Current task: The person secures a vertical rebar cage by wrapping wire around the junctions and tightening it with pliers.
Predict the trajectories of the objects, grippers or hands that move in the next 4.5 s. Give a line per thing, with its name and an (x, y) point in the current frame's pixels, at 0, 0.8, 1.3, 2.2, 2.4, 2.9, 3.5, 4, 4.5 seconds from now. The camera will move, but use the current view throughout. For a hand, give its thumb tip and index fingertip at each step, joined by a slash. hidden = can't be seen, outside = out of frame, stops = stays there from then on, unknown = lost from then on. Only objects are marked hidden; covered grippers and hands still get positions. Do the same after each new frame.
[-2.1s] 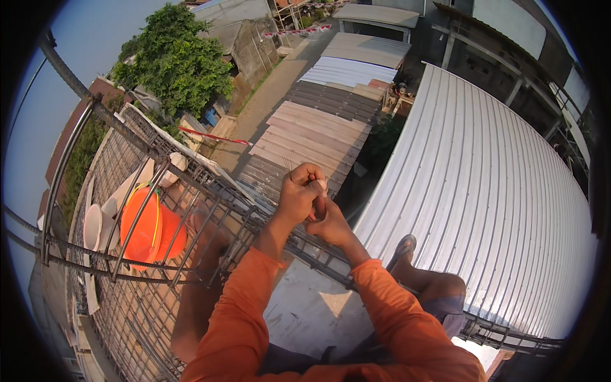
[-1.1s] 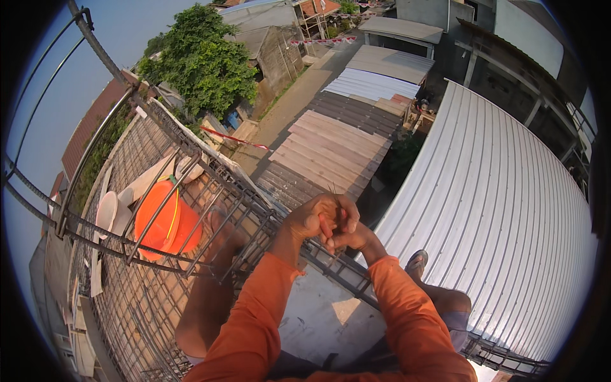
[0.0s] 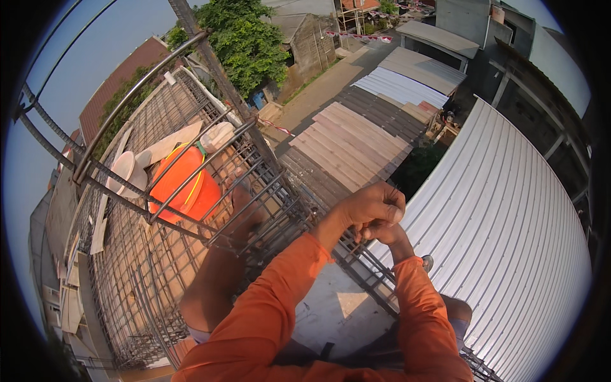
red-handled pliers: (361, 232) hidden hidden hidden hidden (372, 233) (324, 300) (329, 301) (324, 304)
left hand: (402, 216)/(396, 219) (396, 218)/(396, 221) (367, 193)/(364, 193) (395, 209)/(392, 211) (385, 179)/(376, 181) (391, 209)/(384, 191) (327, 270)/(331, 272) (319, 274)/(325, 279) (311, 278)/(317, 288)
right hand: (365, 242)/(358, 226) (358, 241)/(355, 230) (345, 219)/(352, 207) (357, 231)/(355, 220) (342, 224)/(350, 204) (356, 235)/(355, 228) (326, 295)/(324, 287) (341, 290)/(337, 297) (338, 293)/(336, 299)

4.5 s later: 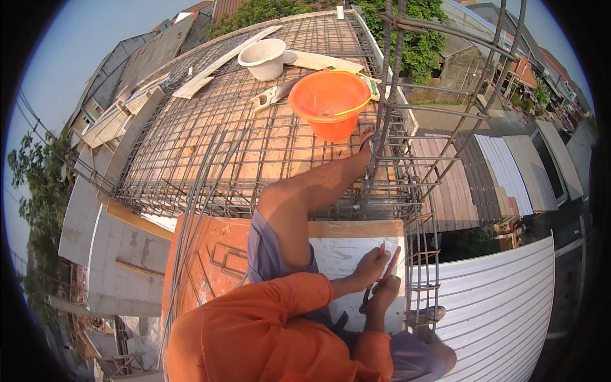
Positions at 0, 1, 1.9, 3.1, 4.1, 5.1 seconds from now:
red-handled pliers: (378, 278) (373, 271) hidden hidden (353, 288) (353, 288)
thin tie wire strands: hidden (411, 271) (467, 296) (462, 294) (478, 269) (468, 258)
left hand: (388, 250)/(383, 261) (379, 230)/(377, 242) (372, 287)/(365, 276) (426, 293)/(430, 286) (427, 278)/(426, 273) (448, 262)/(446, 261)
right hand: (393, 278)/(387, 281) (401, 275)/(400, 277) (456, 298)/(453, 300) (460, 292)/(459, 294) (476, 269)/(477, 271) (465, 257)/(457, 265)

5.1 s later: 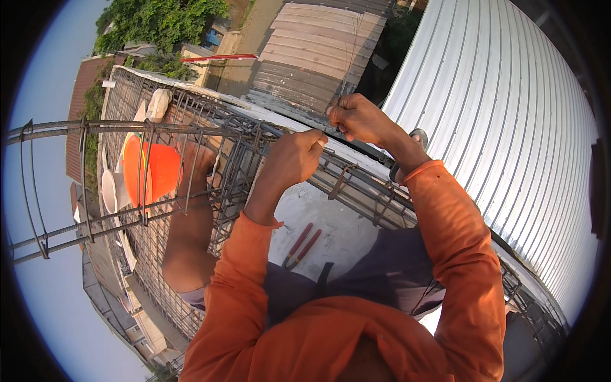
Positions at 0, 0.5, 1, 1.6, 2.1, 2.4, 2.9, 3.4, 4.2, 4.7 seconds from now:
thin tie wire strands: (339, 105) (345, 119) (336, 129) (319, 148) (313, 149) (313, 148) (330, 132) (332, 132) (332, 131) (326, 129)
left hand: (320, 143)/(323, 139) (280, 140)/(283, 137) (291, 133)/(293, 131) (265, 162)/(268, 157) (292, 163)/(288, 160) (296, 166)/(295, 164) (316, 159)/(312, 149) (319, 162)/(313, 156) (318, 161)/(313, 157) (310, 150)/(306, 149)
right hand: (331, 111)/(338, 127) (342, 114)/(349, 121) (335, 127)/(337, 133) (325, 138)/(327, 144) (324, 143)/(325, 148) (322, 143)/(322, 148) (321, 145)/(324, 152) (323, 147)/(326, 150) (321, 151)/(323, 156) (321, 146)/(320, 150)

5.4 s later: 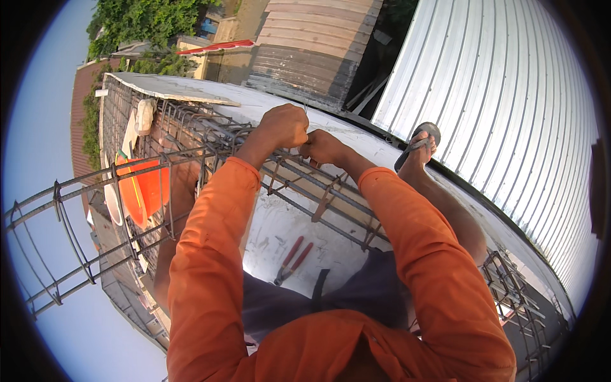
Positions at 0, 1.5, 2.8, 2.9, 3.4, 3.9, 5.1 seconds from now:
left hand: (298, 136)/(295, 135) (287, 152)/(285, 145) (268, 155)/(272, 156) (263, 158)/(264, 160) (263, 175)/(268, 172) (278, 151)/(279, 151) (279, 160)/(278, 154)

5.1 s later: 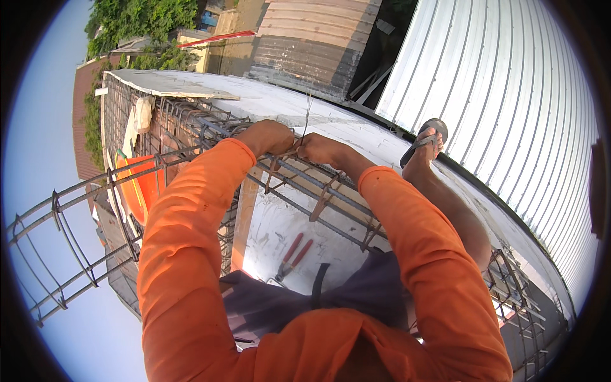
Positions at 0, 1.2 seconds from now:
left hand: (278, 155)/(277, 149) (284, 146)/(290, 146)

